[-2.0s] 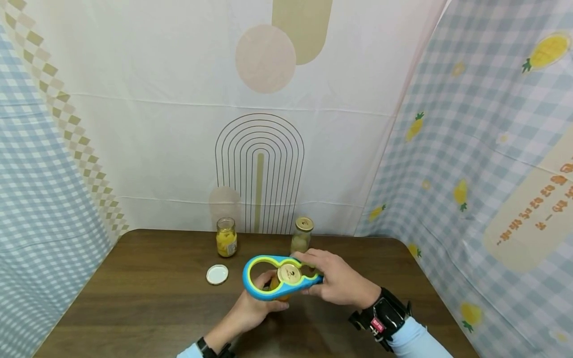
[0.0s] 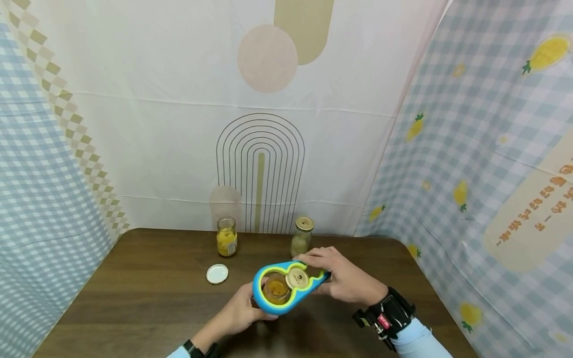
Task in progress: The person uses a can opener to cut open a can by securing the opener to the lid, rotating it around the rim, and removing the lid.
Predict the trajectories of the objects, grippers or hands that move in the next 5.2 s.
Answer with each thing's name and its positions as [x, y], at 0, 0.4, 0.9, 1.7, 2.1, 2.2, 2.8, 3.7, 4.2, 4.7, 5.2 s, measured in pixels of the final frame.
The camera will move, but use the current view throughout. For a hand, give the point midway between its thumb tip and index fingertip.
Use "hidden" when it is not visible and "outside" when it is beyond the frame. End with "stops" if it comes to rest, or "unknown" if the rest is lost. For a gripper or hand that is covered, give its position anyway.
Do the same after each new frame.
blue and green jar opener: [289, 284] [301, 282] [299, 281] [300, 281] [298, 281] stops
glass jar of orange fruit: [276, 292] [258, 292] [255, 287] [263, 267] [265, 257] [266, 254] [268, 238] stops
left hand: [284, 297] [268, 293] [267, 291] [268, 274] [270, 264] [271, 259] [270, 239] [268, 237] [267, 242] [264, 245] [263, 269]

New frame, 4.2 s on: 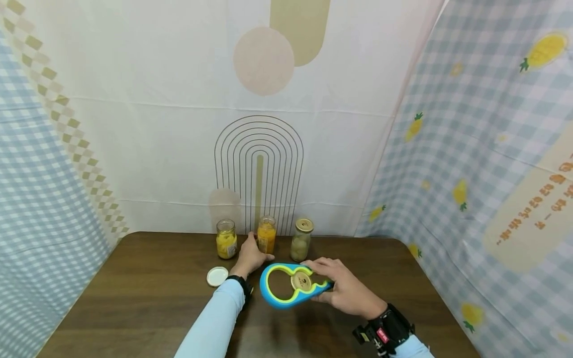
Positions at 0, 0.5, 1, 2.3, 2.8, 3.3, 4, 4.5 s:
left hand: [268, 244] [264, 247] [264, 271] [264, 314] [287, 284] [298, 268] [294, 274] [295, 277]

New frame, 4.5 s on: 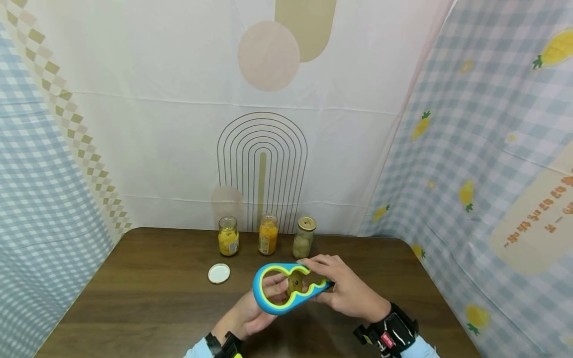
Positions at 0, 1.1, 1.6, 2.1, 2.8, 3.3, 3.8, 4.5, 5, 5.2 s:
blue and green jar opener: [290, 286] [316, 282] [317, 282] [318, 274] [319, 273] [318, 272] [318, 271] [322, 270] stops
gold jar lid with white underside: [295, 282] [257, 300] [258, 298] [263, 294] [264, 280] [265, 271] stops
left hand: [297, 277] [268, 300] [268, 298] [268, 298] [271, 282] [272, 274] [272, 273] [258, 285] [255, 302] [262, 305]
right hand: [305, 279] [329, 280] [329, 280] [330, 273] [331, 273] [328, 273] [329, 272] [335, 271] stops

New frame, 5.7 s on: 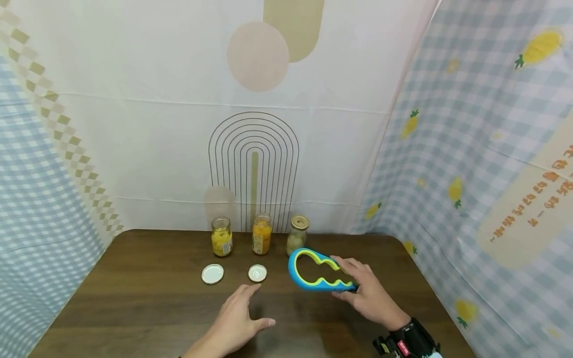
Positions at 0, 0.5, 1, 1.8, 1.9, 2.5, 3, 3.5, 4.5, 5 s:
blue and green jar opener: [321, 271] [324, 269] [327, 270] [323, 270] [322, 272] [317, 275] [319, 260] [308, 257] [302, 259] [300, 259]
glass jar of pale fruit: [296, 238] [296, 238] [296, 238] [297, 237] [298, 237] [297, 240] [301, 250] [294, 268] [294, 276] [292, 278]
gold jar lid with dark print: [300, 222] [300, 222] [300, 222] [299, 222] [300, 223] [300, 227] [307, 232] [307, 255] [307, 260] [305, 261]
left hand: [271, 302] [289, 277] [293, 244] [297, 237] [297, 238] [302, 242] [310, 250] [305, 268] [305, 274] [306, 274]
right hand: [334, 274] [336, 272] [339, 273] [334, 273] [333, 274] [328, 277] [330, 262] [322, 258] [316, 262] [316, 263]

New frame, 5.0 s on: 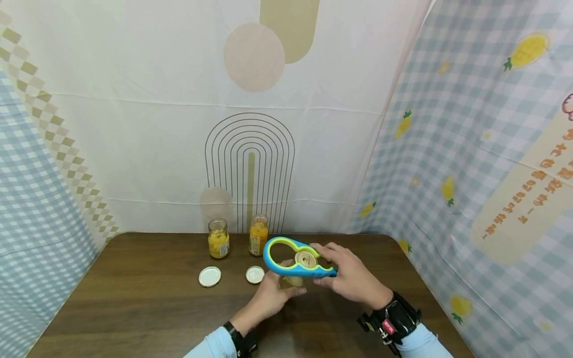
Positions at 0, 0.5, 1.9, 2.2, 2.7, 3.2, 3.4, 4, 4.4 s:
blue and green jar opener: [299, 260] [300, 264] [298, 277] [303, 271] [316, 267] [317, 265] [317, 264] [321, 259] [327, 251]
glass jar of pale fruit: [293, 278] [293, 282] [291, 287] [291, 281] [268, 278] [265, 275] [266, 276] [273, 274] [285, 272]
gold jar lid with dark print: [305, 261] [307, 264] [306, 272] [311, 266] [323, 267] [324, 264] [323, 265] [327, 261] [333, 253]
left hand: [305, 274] [303, 278] [304, 288] [298, 285] [276, 280] [273, 275] [275, 275] [277, 271] [291, 278]
right hand: [314, 263] [314, 265] [311, 270] [318, 265] [328, 267] [330, 266] [331, 266] [334, 262] [339, 256]

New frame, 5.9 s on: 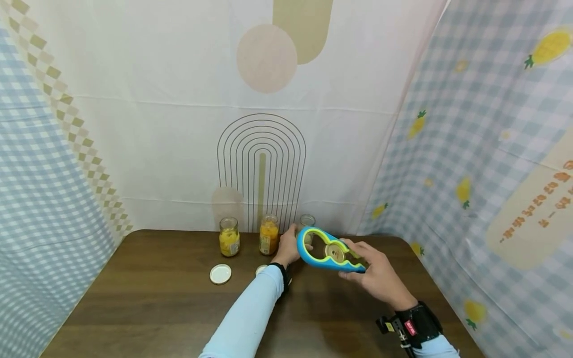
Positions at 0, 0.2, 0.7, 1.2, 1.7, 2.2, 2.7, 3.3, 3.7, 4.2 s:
blue and green jar opener: [329, 251] [330, 252] [328, 250] [329, 253] [329, 256] [327, 256] [325, 259] [313, 269] stops
gold jar lid with dark print: [335, 254] [335, 254] [333, 252] [335, 255] [333, 258] [331, 258] [330, 261] [319, 270] stops
left hand: [308, 239] [308, 239] [307, 237] [300, 255] [282, 293] [274, 298] [279, 301] [304, 274] [319, 255] [322, 261]
right hand: [341, 255] [341, 256] [340, 254] [341, 257] [340, 261] [337, 260] [336, 263] [324, 271] stops

